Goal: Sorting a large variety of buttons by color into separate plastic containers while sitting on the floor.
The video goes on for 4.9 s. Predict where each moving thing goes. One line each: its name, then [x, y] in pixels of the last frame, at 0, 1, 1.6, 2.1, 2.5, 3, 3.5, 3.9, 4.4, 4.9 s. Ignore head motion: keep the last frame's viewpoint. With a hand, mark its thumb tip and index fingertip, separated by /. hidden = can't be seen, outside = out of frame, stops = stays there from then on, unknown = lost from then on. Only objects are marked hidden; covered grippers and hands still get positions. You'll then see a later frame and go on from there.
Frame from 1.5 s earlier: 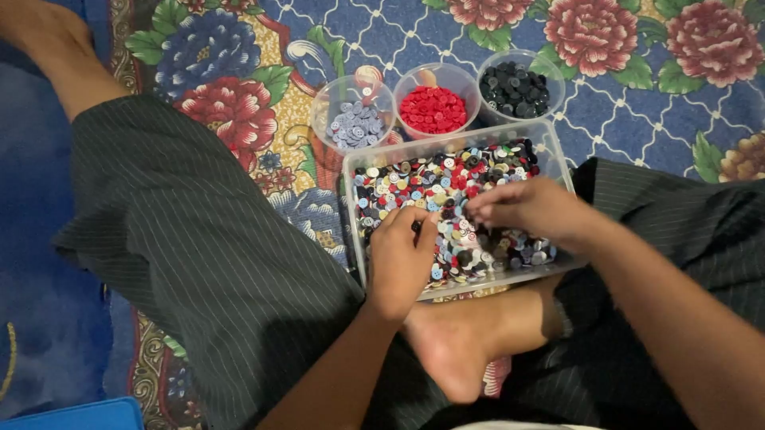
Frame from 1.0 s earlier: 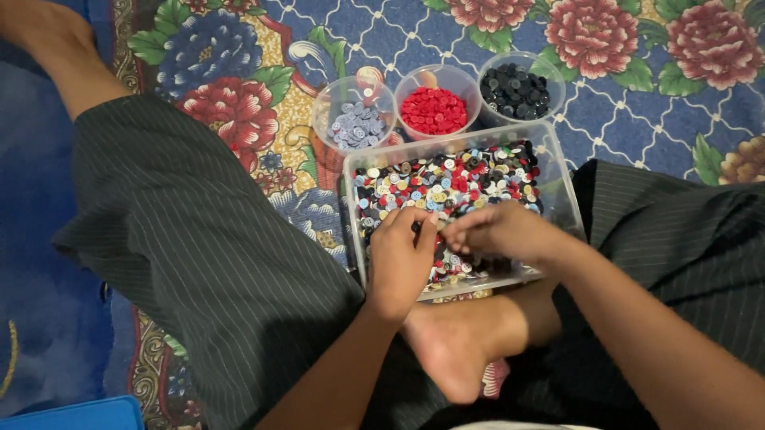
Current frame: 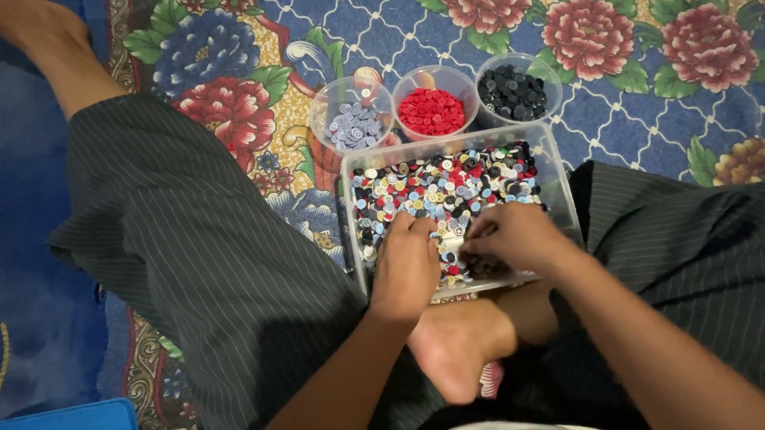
small bunch of black buttons: [420, 230] [421, 226] [430, 230] [430, 216] [429, 205] [428, 192] hidden hidden hidden hidden
left hand: [431, 240]/[434, 232] [435, 225]/[431, 226] [453, 224]/[436, 224] [442, 201]/[434, 194] [433, 211]/[428, 214] [441, 195]/[438, 197] [444, 198]/[433, 201] [432, 205]/[432, 215] [417, 205]/[420, 213] [413, 209]/[419, 219]
right hand: [466, 250]/[473, 238] [457, 235]/[465, 226] [467, 235]/[482, 237] [477, 224]/[475, 225] [454, 240]/[463, 238] [465, 234]/[478, 229] [474, 215]/[485, 216] [498, 206]/[506, 201] [471, 220]/[481, 210] [484, 205]/[491, 209]

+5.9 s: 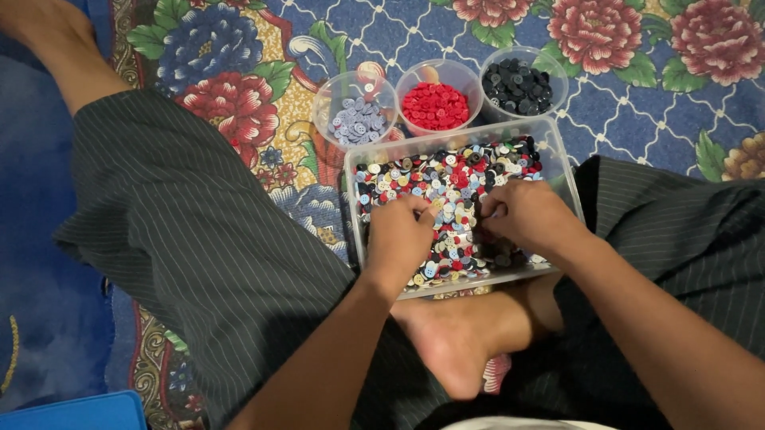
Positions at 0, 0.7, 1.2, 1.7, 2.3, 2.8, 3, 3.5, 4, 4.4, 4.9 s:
small bunch of black buttons: [417, 214] [435, 210] [473, 174] [491, 143] hidden hidden hidden hidden hidden hidden hidden
small bunch of black buttons: hidden [497, 201] [511, 173] [523, 137] hidden hidden hidden hidden hidden hidden hidden
left hand: [430, 213]/[429, 218] [453, 205]/[453, 210] [488, 172]/[488, 181] [509, 139]/[511, 147] [532, 67]/[531, 73] [531, 49]/[534, 42] [511, 79]/[519, 75] [459, 227]/[459, 214] [476, 197]/[471, 195] [455, 177]/[462, 170] [465, 186]/[459, 183]
right hand: [492, 228]/[490, 219] [502, 194]/[502, 194] [513, 180]/[506, 171] [531, 136]/[524, 128] [555, 64]/[547, 67] [560, 41]/[549, 34] [570, 47]/[570, 46] [501, 214]/[494, 206] [505, 207]/[506, 201] [503, 204]/[508, 199] [484, 172]/[495, 159]

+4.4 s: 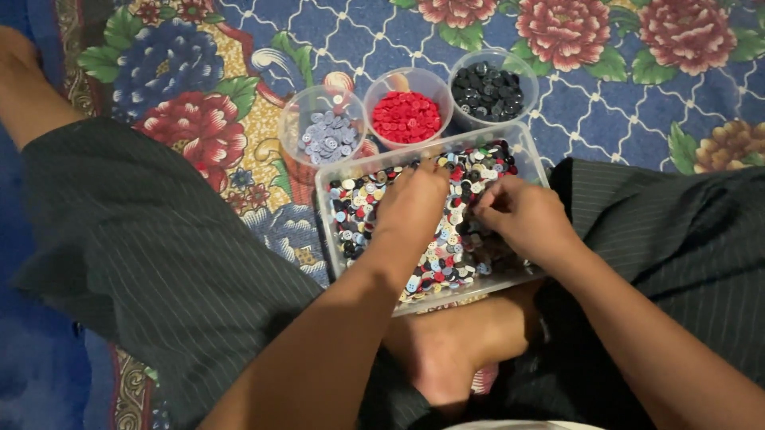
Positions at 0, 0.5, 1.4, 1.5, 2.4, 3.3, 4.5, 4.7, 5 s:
left hand: [429, 191]/[436, 183] [438, 201]/[432, 198] [457, 204]/[453, 200] [456, 200]/[448, 197] [420, 130]/[416, 134] [428, 235]/[423, 209] [427, 212]/[433, 199] [430, 208]/[427, 207] [429, 218]/[428, 217]
right hand: [478, 217]/[483, 211] [458, 184]/[468, 170] [483, 184]/[485, 182] [484, 189]/[487, 186] [468, 124]/[456, 128] [468, 221]/[465, 211] [475, 203]/[482, 192] [460, 220]/[460, 211] [460, 230]/[459, 218]

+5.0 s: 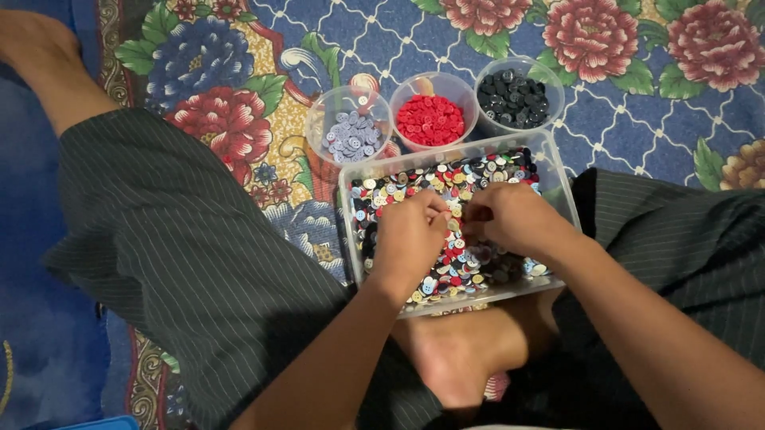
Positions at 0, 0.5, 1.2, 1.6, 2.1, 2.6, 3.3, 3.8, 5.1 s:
left hand: [446, 219]/[445, 218] [448, 225]/[454, 222] [451, 254]/[447, 238] [442, 249]/[447, 242] [449, 236]/[446, 239] [440, 166]/[438, 171] [418, 138]/[430, 123] [440, 245]/[440, 233] [434, 244]/[437, 244]
right hand: [476, 233]/[475, 221] [493, 213]/[492, 208] [470, 257]/[472, 241] [467, 254]/[468, 246] [476, 234]/[485, 230] [462, 164]/[452, 152] [493, 129]/[477, 130] [463, 255]/[463, 241] [463, 243]/[467, 240]

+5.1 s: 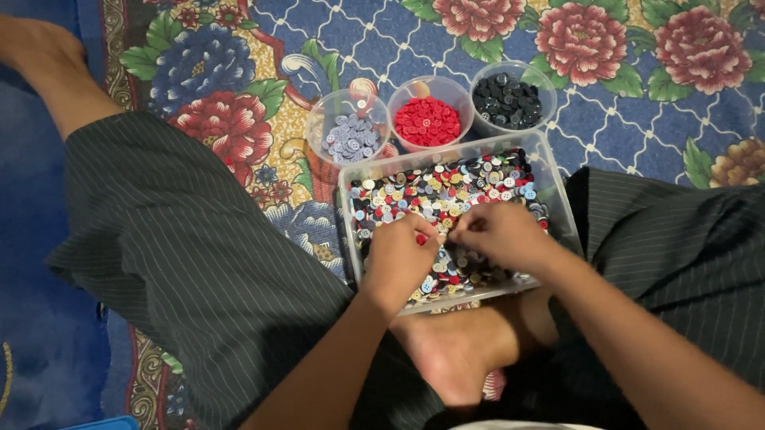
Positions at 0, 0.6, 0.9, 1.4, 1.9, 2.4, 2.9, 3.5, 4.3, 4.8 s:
small bunch of red buttons: [421, 239] [426, 234] [429, 232] [434, 228] [447, 218] [438, 219] [428, 221] hidden hidden [434, 232]
left hand: [431, 241]/[434, 241] [443, 217]/[438, 209] [437, 213]/[433, 213] [442, 232]/[442, 230] [461, 222]/[458, 222] [456, 225]/[453, 215] [440, 221]/[443, 219] [444, 219]/[444, 213] [448, 222]/[450, 219] [453, 240]/[446, 233]
right hand: [459, 240]/[463, 237] [496, 210]/[490, 211] [469, 224]/[474, 215] [471, 219]/[477, 218] [501, 208]/[503, 194] [509, 204]/[498, 199] [471, 228]/[475, 222] [502, 204]/[508, 205] [501, 227]/[496, 234] [475, 264]/[481, 258]

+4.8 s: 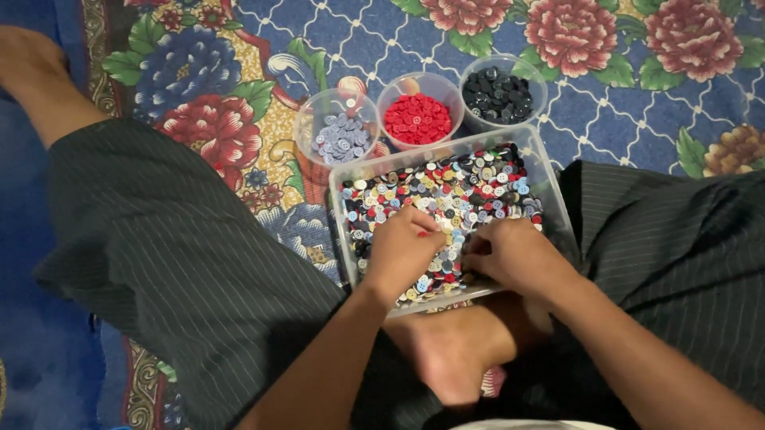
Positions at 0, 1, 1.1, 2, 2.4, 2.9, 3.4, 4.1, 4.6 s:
small bunch of red buttons: [423, 234] [432, 238] [424, 235] hidden hidden hidden [421, 241] [419, 228] [417, 218]
left hand: [442, 241]/[435, 235] [441, 244]/[440, 243] [436, 243]/[432, 240] [433, 249]/[435, 250] [431, 261]/[430, 254] [422, 251]/[431, 243] [436, 247]/[431, 240] [430, 248]/[435, 245] [433, 224]/[429, 229]
right hand: [465, 265]/[472, 258] [483, 248]/[473, 249] [471, 277]/[456, 275] [447, 271]/[452, 262] [462, 248]/[469, 246] [453, 279]/[458, 266] [453, 277]/[456, 270] [485, 225]/[479, 227] [458, 258]/[457, 247]

